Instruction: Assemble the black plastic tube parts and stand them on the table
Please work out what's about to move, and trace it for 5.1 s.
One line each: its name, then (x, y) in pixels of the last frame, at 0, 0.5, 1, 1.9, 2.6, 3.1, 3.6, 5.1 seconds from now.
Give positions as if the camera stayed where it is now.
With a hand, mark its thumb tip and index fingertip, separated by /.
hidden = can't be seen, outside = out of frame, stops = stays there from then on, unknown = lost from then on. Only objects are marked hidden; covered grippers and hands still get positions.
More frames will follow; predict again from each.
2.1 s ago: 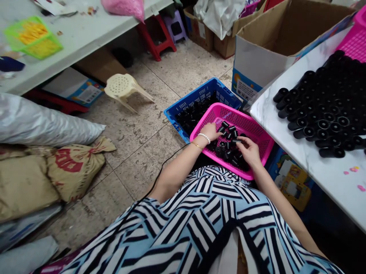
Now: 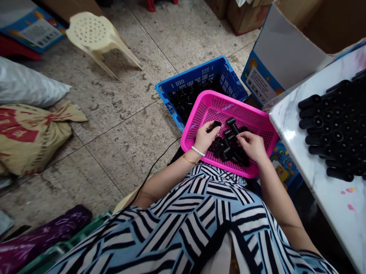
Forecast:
black plastic tube: (214, 126) (219, 132) (222, 138) (227, 140) (222, 133) (224, 128) (222, 133) (224, 130)
left hand: (220, 128)/(220, 122) (224, 137)/(226, 127) (226, 140)/(229, 132) (229, 144)/(233, 135) (226, 139)/(224, 130) (230, 137)/(227, 127) (228, 140)/(227, 130) (229, 137)/(228, 128)
right hand: (242, 136)/(239, 135) (225, 141)/(225, 138) (237, 141)/(236, 128) (234, 144)/(234, 136) (230, 141)/(232, 128) (244, 134)/(246, 128) (243, 138)/(240, 125) (241, 143)/(243, 140)

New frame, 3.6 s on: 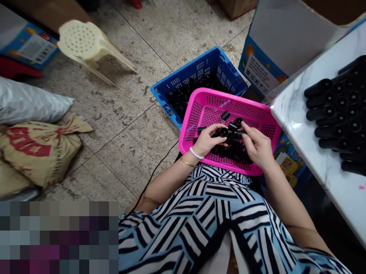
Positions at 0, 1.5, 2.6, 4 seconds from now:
black plastic tube: (221, 132) (223, 129) (222, 130) (227, 137)
left hand: (228, 139)/(226, 129) (228, 137)/(227, 126) (227, 135)/(227, 125) (232, 143)/(233, 134)
right hand: (243, 136)/(239, 122) (243, 140)/(245, 136) (234, 132)/(236, 121) (233, 145)/(235, 130)

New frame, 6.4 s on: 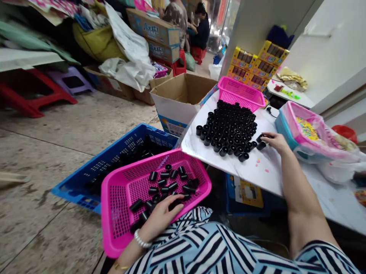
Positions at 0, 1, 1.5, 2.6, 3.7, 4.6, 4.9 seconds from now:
black plastic tube: (176, 203) (172, 201) (172, 201) (165, 196) (171, 201) hidden hidden
left hand: (184, 203)/(185, 196) (180, 201)/(180, 194) (180, 201)/(180, 194) (173, 198)/(171, 189) (179, 203)/(179, 193) (171, 194)/(170, 188) (176, 188)/(173, 185)

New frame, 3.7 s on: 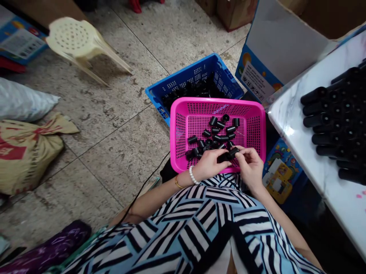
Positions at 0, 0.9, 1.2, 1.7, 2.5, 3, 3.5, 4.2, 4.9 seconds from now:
black plastic tube: hidden hidden hidden (247, 137) (246, 137) (244, 138) (236, 150) hidden hidden
left hand: (231, 163)/(233, 154) (225, 150)/(225, 143) (228, 145)/(226, 140) (232, 144)/(229, 138) (238, 127)/(239, 127) (245, 134)/(240, 135) (241, 157)/(234, 150) (227, 112)/(230, 109) (228, 128)/(228, 123)
right hand: (238, 153)/(240, 154) (228, 145)/(228, 141) (232, 146)/(234, 143) (243, 137)/(244, 131) (247, 139)/(250, 131) (244, 142)/(248, 130) (246, 139)/(240, 143) (238, 135)/(234, 132) (226, 146)/(225, 140)

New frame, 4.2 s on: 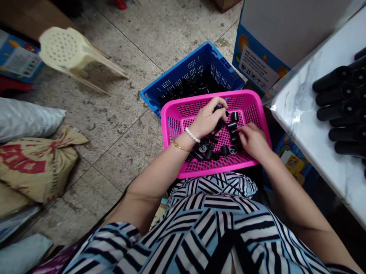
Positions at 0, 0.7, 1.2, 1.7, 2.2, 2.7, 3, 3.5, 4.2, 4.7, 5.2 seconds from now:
black plastic tube: hidden hidden (248, 125) (240, 132) (245, 147) (245, 151) (248, 154) (279, 164) outside outside hidden
black plastic tube: hidden hidden hidden hidden hidden hidden (232, 120) (241, 116) (299, 160) (293, 153) (306, 157)
left hand: (223, 110)/(226, 107) (227, 126)/(227, 120) (237, 130)/(238, 122) (241, 137)/(240, 129) (251, 137)/(250, 138) (251, 130)/(245, 133) (241, 126)/(236, 115) (251, 102)/(258, 102) (322, 186)/(348, 152) (353, 130)/(310, 162) (352, 119)/(345, 115)
right hand: (239, 133)/(235, 130) (227, 146)/(225, 139) (250, 127)/(250, 119) (244, 135)/(242, 123) (246, 152)/(253, 139) (246, 154)/(259, 139) (246, 159)/(256, 142) (276, 172)/(301, 159) outside outside outside

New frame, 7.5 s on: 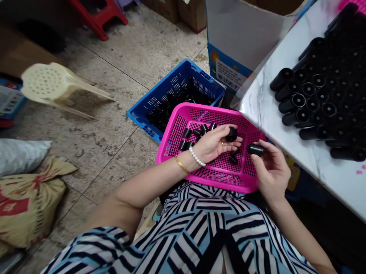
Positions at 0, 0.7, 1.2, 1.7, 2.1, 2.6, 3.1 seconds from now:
black plastic tube part: (256, 150) (244, 156) (263, 164) (303, 160) (344, 155) stops
black plastic tube part: (231, 135) (229, 154) hidden hidden hidden hidden hidden
black plastic tube part: hidden hidden hidden hidden (230, 131) (226, 137) (226, 147)
left hand: (231, 127)/(236, 128) (229, 142)/(229, 150) (244, 151)/(248, 164) (233, 145)/(232, 145) (232, 128)/(227, 126) (237, 142)/(227, 140) (232, 134)/(239, 143)
right hand: (253, 156)/(262, 142) (241, 164)/(247, 150) (251, 169)/(257, 153) unknown

